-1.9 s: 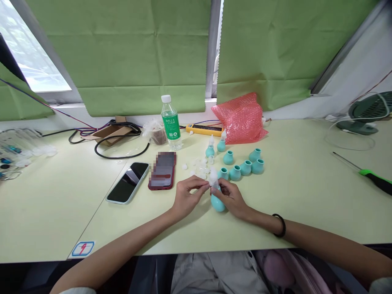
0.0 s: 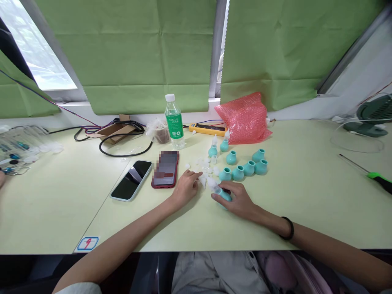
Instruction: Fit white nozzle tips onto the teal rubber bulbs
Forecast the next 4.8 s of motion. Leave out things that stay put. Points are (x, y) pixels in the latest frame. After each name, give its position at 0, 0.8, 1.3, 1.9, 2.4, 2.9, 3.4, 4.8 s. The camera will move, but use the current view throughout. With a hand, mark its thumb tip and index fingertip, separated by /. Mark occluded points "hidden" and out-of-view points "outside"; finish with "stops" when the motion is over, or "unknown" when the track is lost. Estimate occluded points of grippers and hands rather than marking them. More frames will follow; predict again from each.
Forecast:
teal rubber bulb: (224, 195) (222, 199) (223, 195) (223, 198) (250, 149) (245, 152) (242, 153) (242, 153)
teal rubber bulb: (224, 145) (224, 145) (224, 145) (224, 145) (224, 145) (224, 145) (228, 132) (224, 193)
translucent white nozzle: (214, 186) (211, 193) (210, 188) (211, 195) (211, 189) hidden hidden hidden
translucent white nozzle: (227, 136) (227, 136) (227, 136) (227, 136) (227, 136) (227, 136) (235, 124) (214, 183)
left hand: (195, 182)/(204, 175) (202, 172)/(199, 189) (204, 181)/(206, 179) (215, 187)/(206, 200) (211, 190)/(209, 189) (206, 189)/(210, 185) (206, 188)/(209, 185) (201, 180)/(205, 173)
right hand: (213, 195)/(217, 192) (213, 201)/(214, 199) (211, 197)/(216, 199) (212, 201)/(214, 205) (245, 145)/(241, 144) unknown

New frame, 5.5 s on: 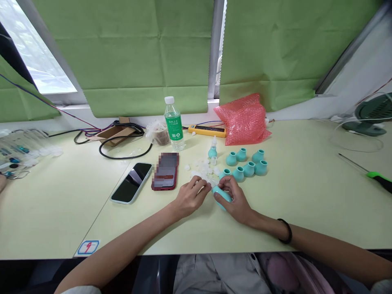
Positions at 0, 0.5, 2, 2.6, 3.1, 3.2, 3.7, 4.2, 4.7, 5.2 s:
teal rubber bulb: (222, 196) (225, 195) (225, 194) (231, 189) (231, 186) (231, 186) (224, 204) (224, 201) (240, 143) (228, 150)
translucent white nozzle: (213, 185) (214, 185) (214, 185) (222, 182) (222, 177) (222, 177) (207, 199) (206, 197) (210, 190) hidden
left hand: (207, 190)/(211, 188) (207, 187)/(211, 184) (207, 187)/(211, 184) (201, 179)/(203, 178) (199, 179)/(202, 177) (198, 178)/(202, 175) (213, 199)/(205, 202) (208, 184)/(198, 200) (212, 196)/(211, 188) (207, 191)/(211, 181)
right hand: (217, 194)/(221, 186) (218, 195)/(221, 186) (219, 194)/(222, 188) (225, 188)/(228, 183) (223, 187)/(226, 177) (222, 187)/(225, 176) (214, 209)/(214, 198) (217, 212)/(217, 202) (234, 145)/(233, 139) (225, 146)/(225, 138)

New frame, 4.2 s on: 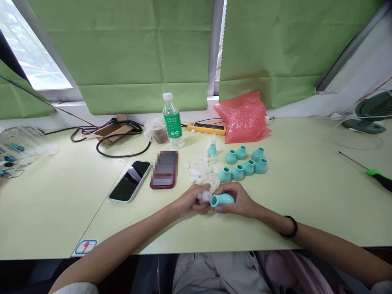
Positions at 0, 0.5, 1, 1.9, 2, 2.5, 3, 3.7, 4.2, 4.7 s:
teal rubber bulb: (223, 200) (240, 141) (227, 148) stops
teal rubber bulb: (212, 151) (212, 151) (212, 151) (227, 199) (231, 216) (226, 217) (222, 214) (221, 196) (219, 196) (219, 198)
translucent white nozzle: (205, 197) (209, 189) hidden hidden hidden hidden hidden hidden hidden hidden
translucent white nozzle: (213, 141) (213, 141) (213, 141) (227, 172) (214, 196) (210, 199) (212, 197) (209, 187) (211, 183) (212, 183)
left hand: (207, 183)/(197, 199) (211, 195)/(211, 186) (206, 190)/(211, 180) (202, 183)/(204, 179) (202, 182)/(204, 183) (211, 188)/(201, 201) (201, 175)/(197, 187) (199, 178)/(204, 167) (204, 186)/(212, 181) (206, 186)/(209, 184)
right hand: (216, 211)/(217, 202) (234, 143)/(232, 137) (224, 144)/(224, 136) (217, 186)/(221, 183) (212, 203)/(219, 201) (207, 207)/(209, 207) (210, 198)/(213, 206) (211, 193)/(208, 188) (214, 192)/(210, 184) (213, 193)/(214, 187)

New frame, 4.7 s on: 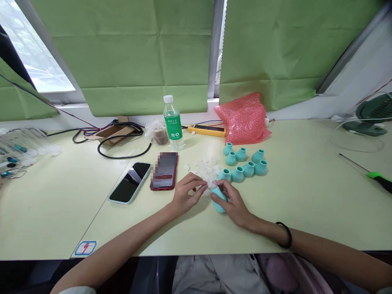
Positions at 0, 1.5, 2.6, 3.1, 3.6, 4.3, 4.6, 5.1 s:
teal rubber bulb: (219, 200) (224, 192) (231, 151) (220, 152) stops
translucent white nozzle: (212, 185) (215, 183) (211, 193) hidden hidden hidden hidden hidden
clear plastic nozzle piece: hidden hidden hidden (232, 190) (230, 191) (226, 190) (226, 186) (224, 186)
left hand: (206, 188)/(209, 185) (202, 181)/(204, 182) (210, 197)/(212, 191) (210, 194)/(215, 182) (218, 191)/(220, 173) (218, 183)/(221, 170) (221, 185)/(222, 171) (218, 184)/(220, 171)
right hand: (213, 194)/(214, 188) (217, 193)/(214, 182) (228, 145)/(223, 144) (218, 150)/(218, 145) (233, 195)/(229, 191) (227, 194)/(223, 185) (227, 192)/(224, 182) (223, 189)/(221, 182)

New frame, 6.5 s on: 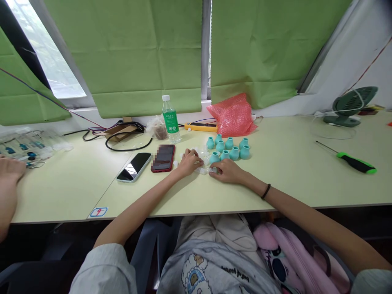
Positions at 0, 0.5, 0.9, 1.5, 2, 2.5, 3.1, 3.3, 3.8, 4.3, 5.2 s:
left hand: (203, 164)/(204, 162) (204, 162)/(202, 163) (203, 155)/(204, 157) (203, 156)/(203, 158) (206, 170)/(207, 164) (207, 171)/(209, 168) (208, 171)/(209, 169) (209, 171)/(210, 170) (209, 171)/(212, 168) (208, 172)/(211, 168) (206, 174)/(208, 166)
right hand: (212, 173)/(211, 170) (213, 174)/(210, 171) (212, 174)/(210, 165) (206, 174)/(202, 169) (209, 175)/(208, 172) (209, 176)/(210, 162) (210, 175)/(208, 161) (210, 175)/(208, 161) (210, 175)/(208, 160) (210, 175)/(208, 161) (209, 174)/(208, 168)

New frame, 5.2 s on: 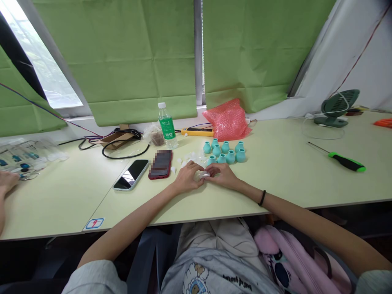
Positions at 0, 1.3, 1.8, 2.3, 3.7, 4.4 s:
left hand: (204, 179)/(205, 171) (203, 176)/(205, 169) (202, 169)/(205, 170) stops

